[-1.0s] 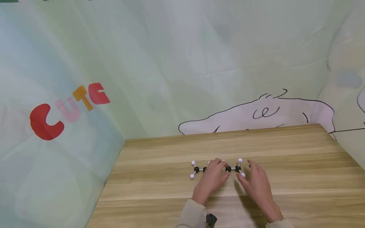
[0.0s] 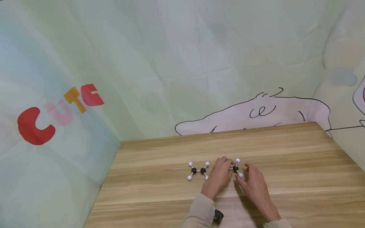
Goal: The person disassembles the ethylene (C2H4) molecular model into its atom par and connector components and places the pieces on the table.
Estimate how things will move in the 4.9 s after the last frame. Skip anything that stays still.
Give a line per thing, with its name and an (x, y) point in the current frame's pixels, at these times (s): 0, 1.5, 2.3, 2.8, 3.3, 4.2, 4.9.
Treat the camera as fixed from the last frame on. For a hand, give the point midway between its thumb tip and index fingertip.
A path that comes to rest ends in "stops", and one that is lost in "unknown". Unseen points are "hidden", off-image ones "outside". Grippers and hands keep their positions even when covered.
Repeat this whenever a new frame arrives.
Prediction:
black and white ethylene model: (232, 169) (230, 167) (227, 167) (226, 173) (223, 174) (220, 176) (218, 177)
white hydrogen ball: (241, 175) (240, 171) (238, 168) (237, 168) (235, 169) (233, 171) (232, 172)
short white connector stick: (238, 172) (236, 169) (234, 166) (232, 168) (230, 169) (228, 170) (227, 171)
white hydrogen ball: (238, 160) (231, 158) (226, 157) (223, 165) (222, 165) (219, 164) (218, 164)
short white connector stick: (237, 164) (232, 162) (227, 160) hidden hidden hidden hidden
black carbon ball: (236, 168) (233, 166) (230, 164) (228, 168) (224, 168) (222, 168) (221, 168)
left hand: (225, 166) (224, 167) (222, 165) (223, 168) (222, 169) (220, 171) (219, 171)
right hand: (233, 169) (236, 166) (230, 165) (229, 167) (226, 169) (225, 170) (223, 172)

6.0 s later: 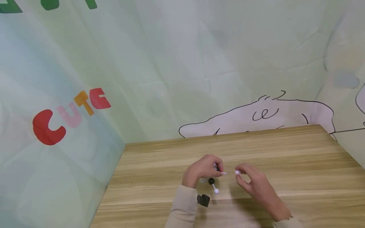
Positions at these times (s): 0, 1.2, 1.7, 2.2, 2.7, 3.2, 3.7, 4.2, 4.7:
black and white ethylene model: hidden (208, 174) (210, 174) (211, 174) (213, 174) (217, 176) (217, 178) (217, 179) (215, 180)
short white connector stick: hidden (216, 167) (219, 167) (220, 168) (223, 169) (225, 170) (225, 172) stops
white hydrogen ball: hidden (205, 161) (207, 161) (209, 163) (211, 163) (215, 166) stops
short white connector stick: hidden (208, 163) (211, 164) (212, 164) (215, 165) (218, 167) stops
black carbon ball: hidden (211, 165) (213, 165) (215, 166) (218, 167) (221, 168) (221, 170) stops

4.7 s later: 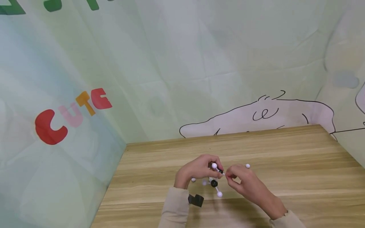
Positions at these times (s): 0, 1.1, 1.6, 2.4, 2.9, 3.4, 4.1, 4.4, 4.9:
black and white ethylene model: (215, 180) (217, 178) (218, 178) (194, 165) (200, 166) (208, 165) (211, 165) (212, 167) (216, 174)
short white connector stick: (225, 174) (226, 172) (229, 171) (256, 171) (247, 179) (241, 187) stops
white hydrogen ball: (214, 166) (217, 165) (218, 165) (188, 154) (194, 154) (202, 152) (212, 150) (217, 150) (227, 158)
short white connector stick: (217, 169) (219, 167) (221, 167) (192, 156) (198, 156) (207, 154) (215, 154) (219, 155) (227, 163)
black carbon ball: (221, 171) (222, 169) (224, 169) (196, 157) (203, 158) (211, 156) (218, 158) (220, 161) (228, 169)
left hand: (215, 173) (216, 171) (218, 171) (192, 157) (198, 158) (205, 155) (210, 158) (213, 160) (221, 168)
right hand: (220, 176) (221, 172) (223, 172) (249, 172) (241, 179) (235, 187) (235, 187) (237, 180) (229, 159)

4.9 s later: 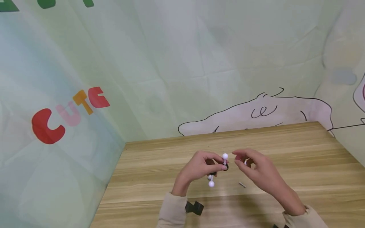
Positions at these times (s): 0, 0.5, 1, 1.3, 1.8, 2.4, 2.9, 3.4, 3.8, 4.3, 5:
black and white ethylene model: (214, 172) (216, 178) (215, 177) (214, 179) (210, 181) (209, 181) (209, 181) (189, 176) (192, 174) (202, 173) (207, 174)
white hydrogen ball: (225, 156) (230, 164) (231, 165) (231, 168) (230, 172) (229, 173) (229, 172) (266, 150) (265, 155) (254, 161) (251, 162)
short white connector stick: (225, 161) (229, 169) hidden hidden hidden hidden (225, 175) (203, 167) (204, 164) (212, 165) (218, 168)
black carbon ball: (226, 167) (228, 174) (227, 173) (225, 176) (222, 180) (220, 181) (219, 180) (198, 173) (203, 170) (209, 166) (215, 168)
left hand: (219, 166) (223, 172) (223, 169) (222, 173) (220, 176) (218, 177) (217, 176) (197, 170) (198, 167) (204, 167) (209, 168)
right hand: (227, 157) (221, 163) (220, 165) (221, 168) (220, 173) (220, 174) (220, 173) (253, 152) (254, 154) (245, 161) (243, 161)

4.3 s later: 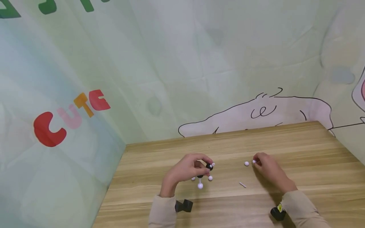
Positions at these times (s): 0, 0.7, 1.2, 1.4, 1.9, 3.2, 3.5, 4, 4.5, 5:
black and white ethylene model: (202, 174) (207, 175) (209, 173) (210, 171) (211, 174) (183, 177) (191, 173) (197, 172) (206, 172) (212, 172)
short white connector stick: (212, 165) (218, 168) (218, 166) (219, 167) (222, 169) (262, 145) (254, 161) (244, 182) (245, 184) hidden
black carbon ball: (209, 167) (215, 168) (215, 166) (215, 165) (218, 168) (191, 171) (199, 166) (204, 164) (213, 165) (224, 170)
left hand: (204, 167) (209, 169) (210, 167) (210, 167) (214, 170) (188, 171) (194, 166) (197, 166) (204, 168) (208, 172)
right hand: (246, 161) (243, 161) (245, 159) (243, 152) (215, 169) (253, 149) (244, 162) (237, 182) (238, 183) (224, 168)

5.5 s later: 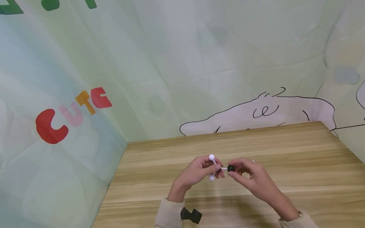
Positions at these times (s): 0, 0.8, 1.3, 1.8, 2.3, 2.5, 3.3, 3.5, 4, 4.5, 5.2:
black and white ethylene model: (217, 168) (217, 167) (218, 167) (211, 164) (197, 159) (199, 161) (205, 163) (206, 163) (208, 164) (216, 168) (221, 171)
black carbon ball: (231, 168) (231, 170) (233, 171) (241, 168) (263, 164) (269, 167) (289, 176) stops
left hand: (214, 167) (215, 167) (216, 168) (207, 164) (195, 158) (199, 160) (203, 163) (203, 163) (206, 164) (212, 169) (216, 173)
right hand: (221, 168) (220, 169) (223, 170) (231, 168) (252, 163) (257, 166) (278, 175) (278, 175) (279, 173) (242, 163) (221, 174)

